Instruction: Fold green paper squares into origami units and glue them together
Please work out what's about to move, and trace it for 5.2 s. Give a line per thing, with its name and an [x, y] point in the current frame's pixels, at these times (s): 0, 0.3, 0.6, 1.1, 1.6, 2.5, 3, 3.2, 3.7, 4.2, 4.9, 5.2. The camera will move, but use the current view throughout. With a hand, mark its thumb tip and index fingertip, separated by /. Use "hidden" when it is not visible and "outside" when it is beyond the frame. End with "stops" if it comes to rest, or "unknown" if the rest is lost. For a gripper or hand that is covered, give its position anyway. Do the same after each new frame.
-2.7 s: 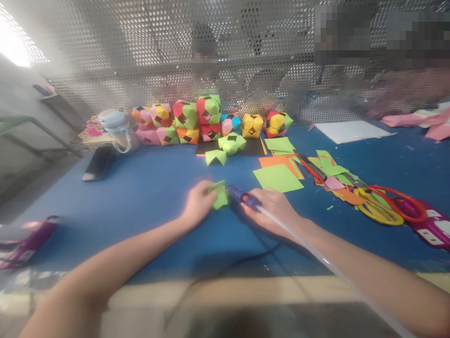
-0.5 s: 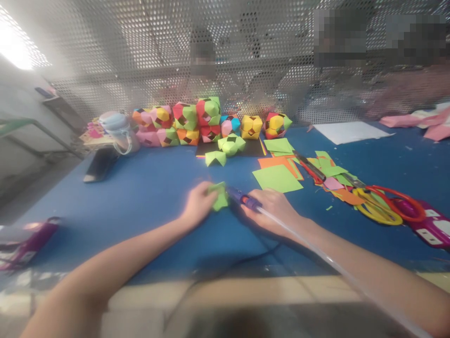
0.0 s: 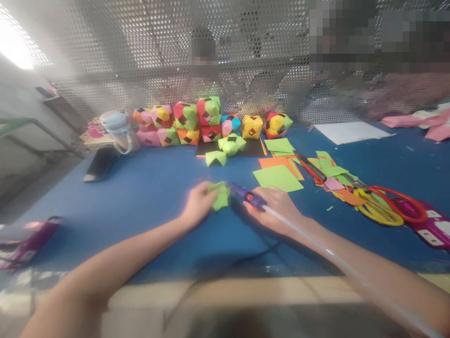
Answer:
folded green origami unit: [220, 196] [220, 196] [220, 197] [221, 197] [221, 197] [220, 197] [222, 197] [222, 198] [228, 207] [236, 218] stops
blue hot glue gun: [247, 196] [247, 197] [247, 197] [248, 195] [248, 197] [246, 198] [253, 183] stops
left hand: [216, 193]/[218, 193] [216, 192]/[218, 193] [216, 192]/[218, 193] [217, 193]/[219, 193] [217, 194]/[219, 194] [217, 194]/[219, 193] [217, 193]/[219, 193] [219, 194]/[220, 195] [227, 201]/[226, 202] [233, 206]/[234, 207] [235, 205]/[236, 209] [235, 209]/[236, 212]
right hand: [246, 203]/[251, 204] [245, 203]/[251, 204] [245, 204]/[251, 205] [247, 203]/[254, 207] [246, 203]/[251, 205] [246, 205]/[251, 205] [252, 189]/[250, 187] [253, 190]/[256, 189] [241, 212]/[243, 210] [241, 208]/[242, 208] [243, 210]/[236, 211] [241, 210]/[244, 219]

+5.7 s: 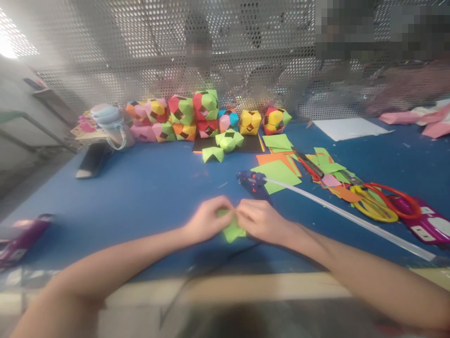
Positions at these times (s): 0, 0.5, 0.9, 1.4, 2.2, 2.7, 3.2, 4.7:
folded green origami unit: [233, 225] [231, 217] [233, 211] [230, 211] [231, 214] [232, 214] [232, 214] [232, 210]
left hand: [232, 213]/[233, 216] [225, 209]/[224, 209] [224, 207]/[224, 205] [223, 208]/[224, 205] [232, 207]/[235, 209] [232, 209]/[237, 211] [231, 209]/[237, 211] [227, 205]/[232, 207]
right hand: [238, 213]/[243, 223] [237, 211]/[241, 219] [238, 209]/[242, 215] [240, 207]/[240, 214] [239, 207]/[240, 215] [239, 209]/[243, 217] [238, 210]/[243, 218] [253, 191]/[260, 190]

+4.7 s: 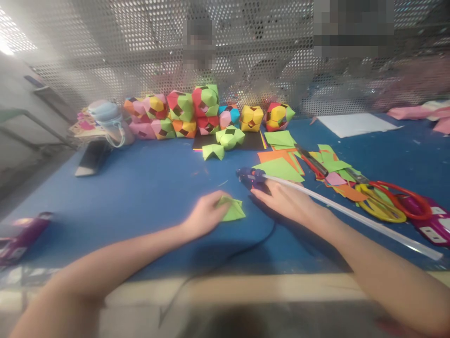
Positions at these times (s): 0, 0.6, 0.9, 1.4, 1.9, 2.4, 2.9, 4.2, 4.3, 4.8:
folded green origami unit: [232, 209] [222, 194] [218, 192] [219, 193] [219, 193] [221, 193] stops
blue hot glue gun: [252, 177] [251, 183] [249, 198] [247, 199] [246, 202] [247, 200] stops
left hand: [227, 204]/[232, 206] [217, 192]/[218, 193] stops
right hand: [254, 189]/[261, 189] [254, 198]/[251, 189] [246, 206]/[250, 205] [246, 206]/[250, 205] [247, 209]/[252, 206] stops

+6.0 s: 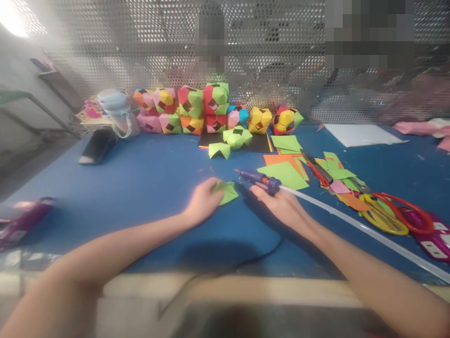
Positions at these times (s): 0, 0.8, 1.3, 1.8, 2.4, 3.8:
folded green origami unit: [226, 192] [228, 202] [235, 219] [235, 220] [236, 223] [230, 207]
blue hot glue gun: [261, 181] [251, 181] stops
left hand: [220, 192]/[224, 190] [231, 200]/[225, 196] [236, 206]/[233, 208] [234, 205]/[234, 209] [241, 210]/[239, 212] [228, 201]/[224, 200]
right hand: [254, 187]/[249, 188] [249, 214]/[254, 214] [244, 209]/[246, 209] [246, 210]/[241, 212] [245, 211]/[245, 211] [261, 199]/[266, 200]

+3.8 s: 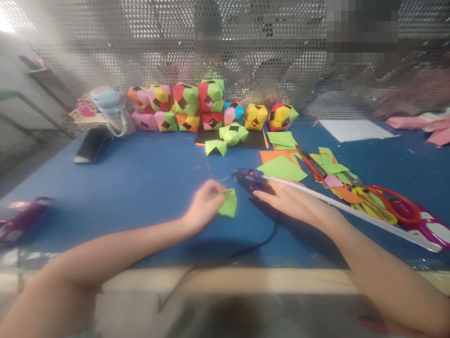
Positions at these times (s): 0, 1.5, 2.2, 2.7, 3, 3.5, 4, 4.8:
folded green origami unit: [227, 203] [130, 207] [147, 213] [223, 159] [228, 169] [230, 169] [243, 154] [243, 154]
blue hot glue gun: [249, 177] [166, 144] [155, 159] [155, 150] stops
left hand: [224, 197]/[220, 196] [144, 199]/[145, 197] [147, 204]/[152, 202] [221, 161]/[220, 158] [229, 166]/[223, 154] [224, 164]/[223, 163] unknown
right hand: [256, 194]/[262, 195] [159, 147]/[161, 153] [160, 163]/[164, 160] [246, 193]/[241, 193] [249, 200]/[245, 202] [247, 199]/[244, 200] [247, 198]/[244, 199] [267, 183]/[271, 181]

